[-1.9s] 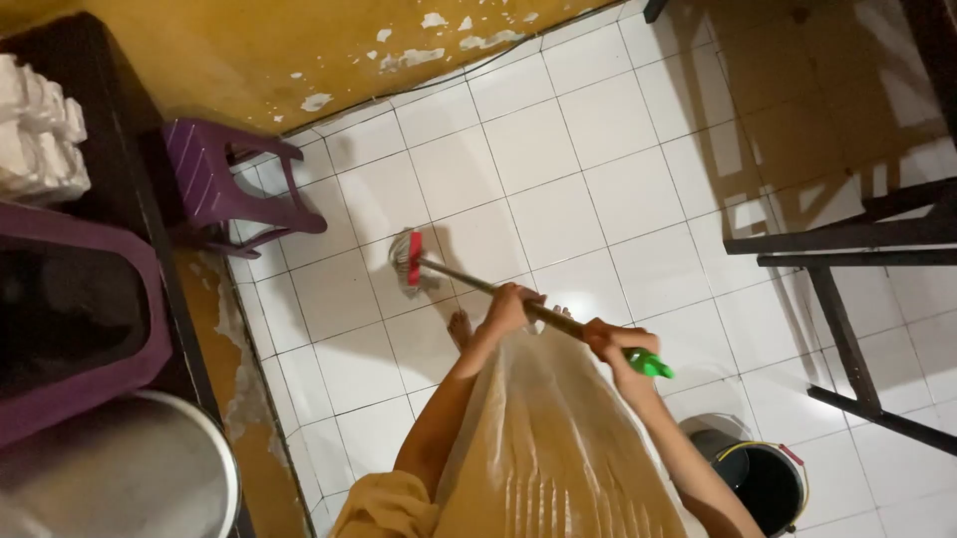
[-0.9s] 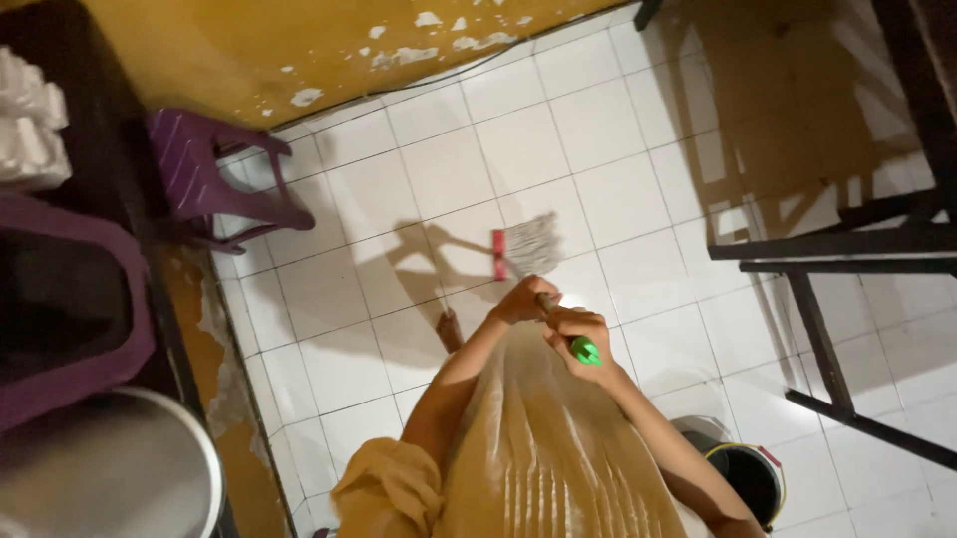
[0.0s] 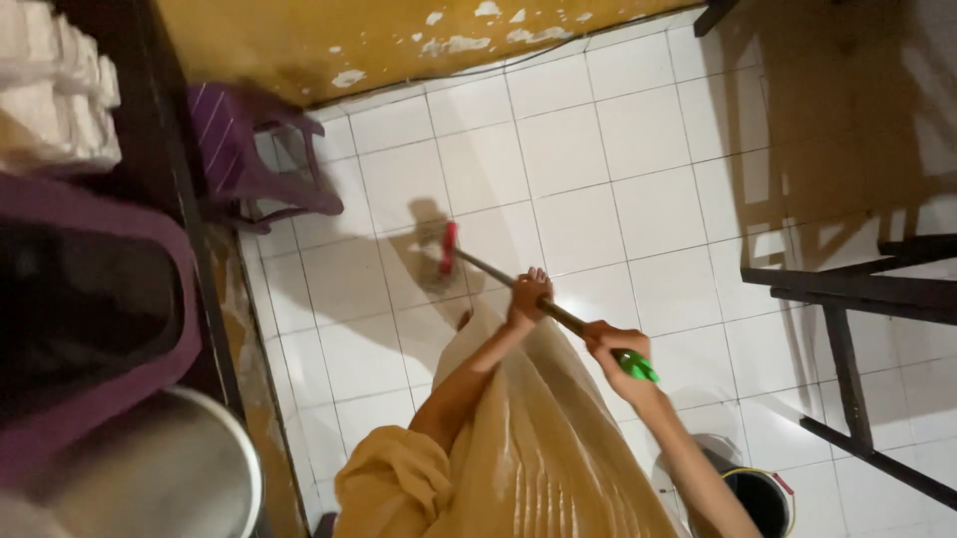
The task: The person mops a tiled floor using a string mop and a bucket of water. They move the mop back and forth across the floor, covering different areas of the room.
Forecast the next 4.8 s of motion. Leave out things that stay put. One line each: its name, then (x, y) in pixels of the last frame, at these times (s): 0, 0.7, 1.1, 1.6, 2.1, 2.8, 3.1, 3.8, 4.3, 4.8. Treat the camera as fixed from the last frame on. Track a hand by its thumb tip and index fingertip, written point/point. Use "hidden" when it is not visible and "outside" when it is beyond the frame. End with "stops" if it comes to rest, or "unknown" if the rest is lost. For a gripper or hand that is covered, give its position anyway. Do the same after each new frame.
string mop with red head and green handle: (501, 276) (550, 207) (428, 213) (512, 208) (709, 273) (565, 131) (602, 227) (661, 447) (653, 321) (716, 433)
left hand: (551, 286)/(551, 292) (586, 247)/(569, 247) (474, 248)/(478, 236) (554, 262)/(543, 266) (695, 336)/(677, 326) (555, 202)/(537, 195) (594, 287)/(583, 278) (616, 470)/(627, 468) (602, 349)/(609, 349) (676, 468)/(656, 457)
right hand: (583, 341)/(601, 369) (564, 260)/(591, 282) (474, 232)/(489, 257) (572, 266)/(583, 300) (717, 334)/(709, 377) (575, 201)/(568, 233) (614, 299)/(593, 332) (632, 468)/(610, 499) (666, 418)/(646, 447) (705, 489)/(683, 517)

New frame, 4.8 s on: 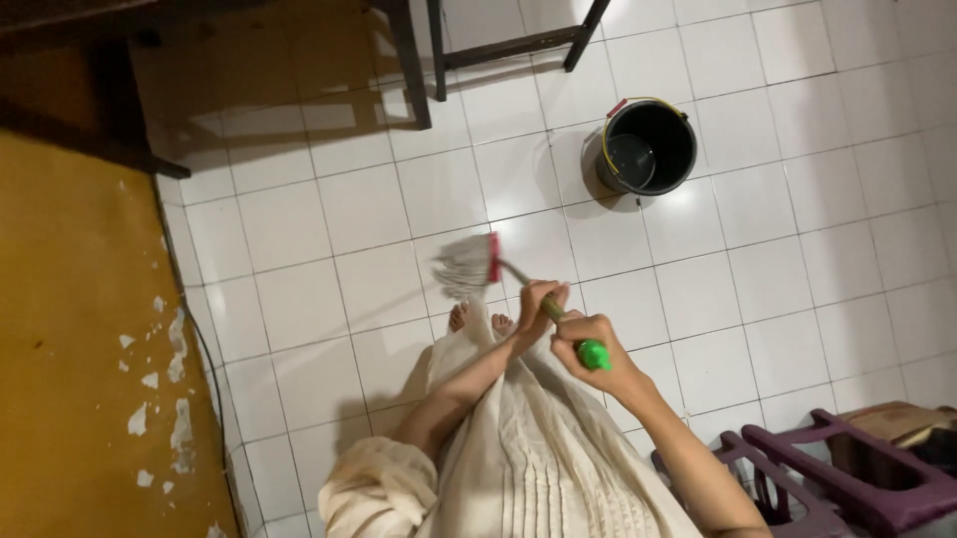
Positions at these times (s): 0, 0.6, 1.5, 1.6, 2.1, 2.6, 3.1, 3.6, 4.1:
string mop with red head and green handle: (522, 278) (527, 274) (575, 228) (612, 213) (589, 209) (516, 219) (597, 171) (494, 187) (599, 172)
left hand: (570, 289)/(559, 308) (551, 298)/(535, 303) (616, 243)/(600, 249) (643, 232)/(624, 244) (610, 237)/(602, 241) (542, 230)/(539, 241) (627, 214)/(627, 218) (524, 220)/(525, 214) (662, 186)/(651, 203)
right hand: (550, 338)/(576, 361) (502, 337)/(525, 359) (641, 254)/(665, 274) (662, 259)/(690, 269) (671, 232)/(700, 243) (601, 232)/(621, 250) (692, 208)/(719, 222) (595, 199)/(613, 217) (708, 173)/(725, 196)

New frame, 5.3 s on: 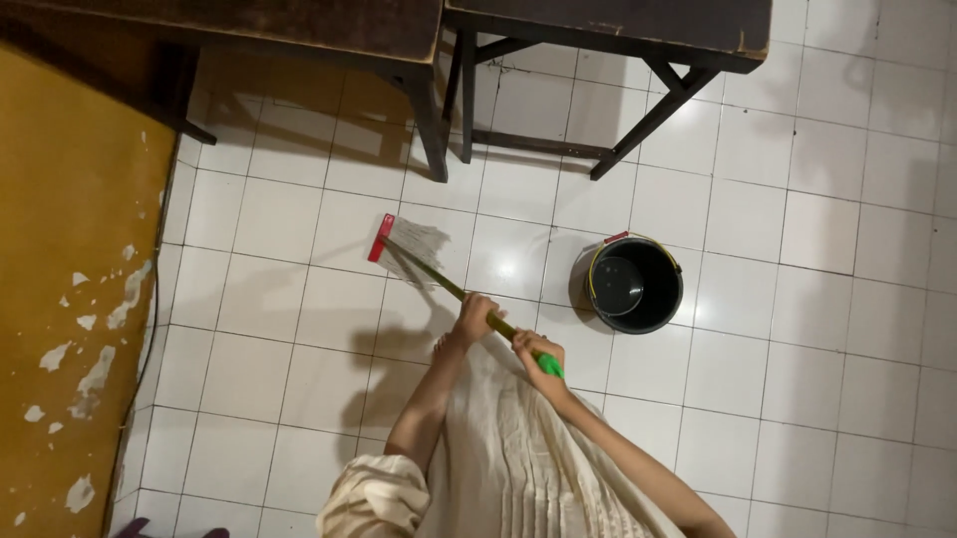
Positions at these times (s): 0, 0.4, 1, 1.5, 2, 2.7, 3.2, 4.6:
string mop with red head and green handle: (452, 288) (512, 315) (406, 277) (520, 335) (456, 288) (552, 352) (553, 292) (543, 277)
left hand: (508, 313)/(497, 323) (563, 358)/(562, 361) (469, 307)/(458, 314) (564, 395)/(565, 399) (502, 326)/(493, 331) (575, 420)/(576, 420) (566, 337)/(566, 341) (555, 329)/(566, 312)
right hand: (509, 339)/(520, 363) (602, 373)/(603, 403) (466, 331)/(463, 349) (608, 431)/(603, 453) (503, 355)/(504, 378) (616, 469)/(610, 485) (610, 371)/(598, 392) (575, 339)/(572, 340)

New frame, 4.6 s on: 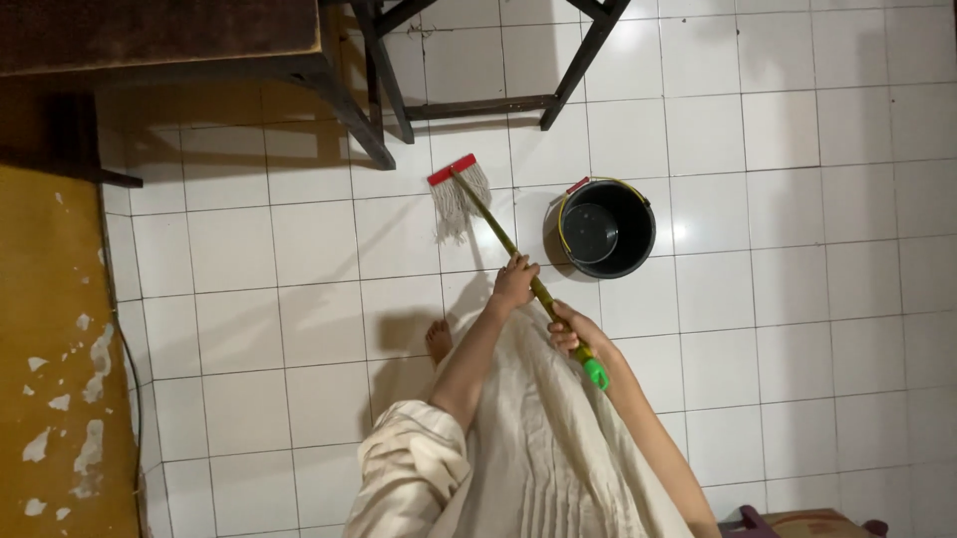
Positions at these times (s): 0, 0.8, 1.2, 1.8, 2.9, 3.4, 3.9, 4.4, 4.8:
string mop with red head and green handle: (507, 244) (522, 255) (553, 293) (607, 351) (590, 341) (563, 299) (632, 385) (556, 292) (573, 333)
left hand: (533, 293)/(539, 273) (538, 312)/(549, 289) (572, 355)/(582, 329) (641, 411)/(638, 402) (619, 397)/(631, 395) (587, 348)/(601, 331) (692, 467)/(689, 467) (578, 335)/(593, 322) (595, 390)/(609, 377)
right hand: (551, 301)/(549, 301) (547, 321)/(551, 311) (591, 363)/(584, 371) (675, 447)/(688, 464) (644, 424)/(639, 412) (601, 364)/(596, 351) (721, 514)/(700, 475) (591, 351)/(586, 347) (614, 408)/(615, 387)

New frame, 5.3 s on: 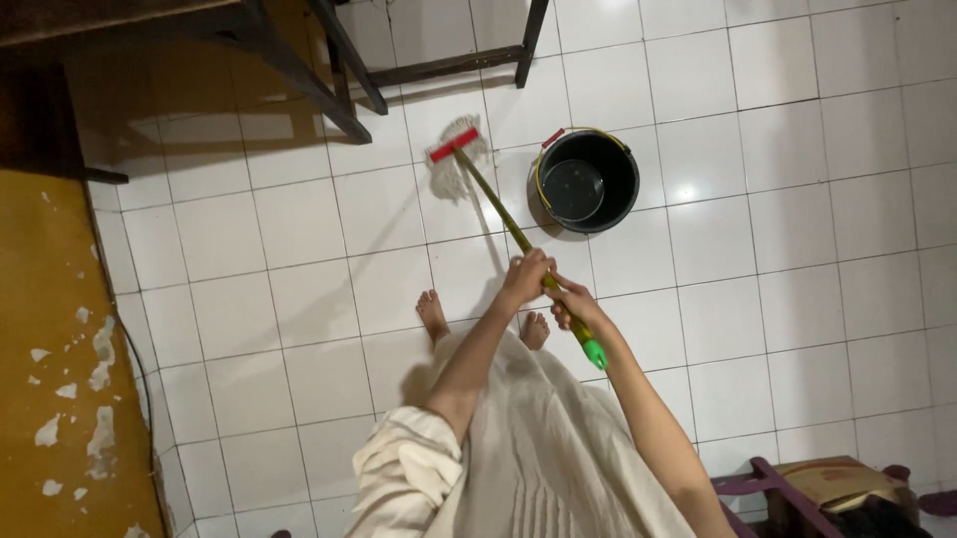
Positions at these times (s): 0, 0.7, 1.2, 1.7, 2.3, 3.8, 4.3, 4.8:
string mop with red head and green handle: (517, 235) (625, 310) (479, 301) (492, 323) (566, 319) (575, 289) (555, 274) (580, 268)
left hand: (548, 288)/(553, 270) (682, 352)/(682, 349) (535, 309)/(532, 305) (552, 347)/(554, 335) (661, 311)/(648, 327) (620, 314)/(618, 320) (600, 278)/(598, 280) (634, 258)/(631, 265)
right hand: (543, 289)/(551, 273) (724, 393)/(709, 357) (548, 329)/(537, 300) (575, 362)/(577, 342) (775, 436)/(765, 420) (686, 327)/(701, 359) (665, 297)/(687, 327) (676, 276)/(705, 302)

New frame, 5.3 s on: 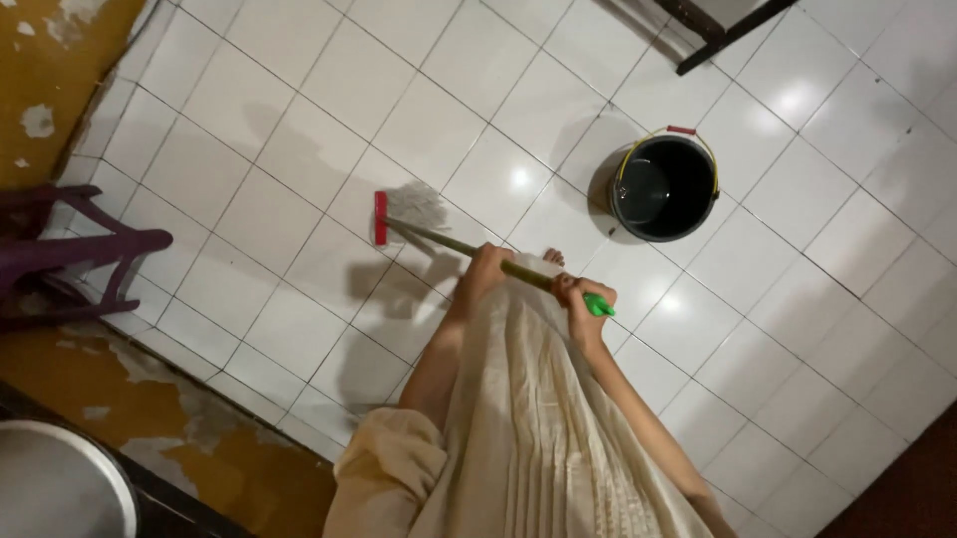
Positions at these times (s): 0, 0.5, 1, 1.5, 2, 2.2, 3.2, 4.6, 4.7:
string mop with red head and green handle: (467, 250) (593, 273) (500, 278) (598, 323) (814, 424) (758, 390) (786, 394) (761, 399) (736, 391)
left hand: (504, 270)/(511, 270) (622, 318)/(622, 319) (549, 310)/(548, 312) (616, 361)/(620, 364) (776, 459)/(776, 463) (738, 432)/(737, 433) (767, 429)/(768, 432) (772, 432)/(767, 431) (751, 419)/(750, 419)
right hand: (558, 283)/(563, 308) (633, 359)/(633, 401) (584, 343)/(588, 372) (691, 432)/(685, 458) (858, 521)/outside (812, 492)/(806, 520) (892, 512)/outside (872, 516)/outside (845, 497)/(840, 531)

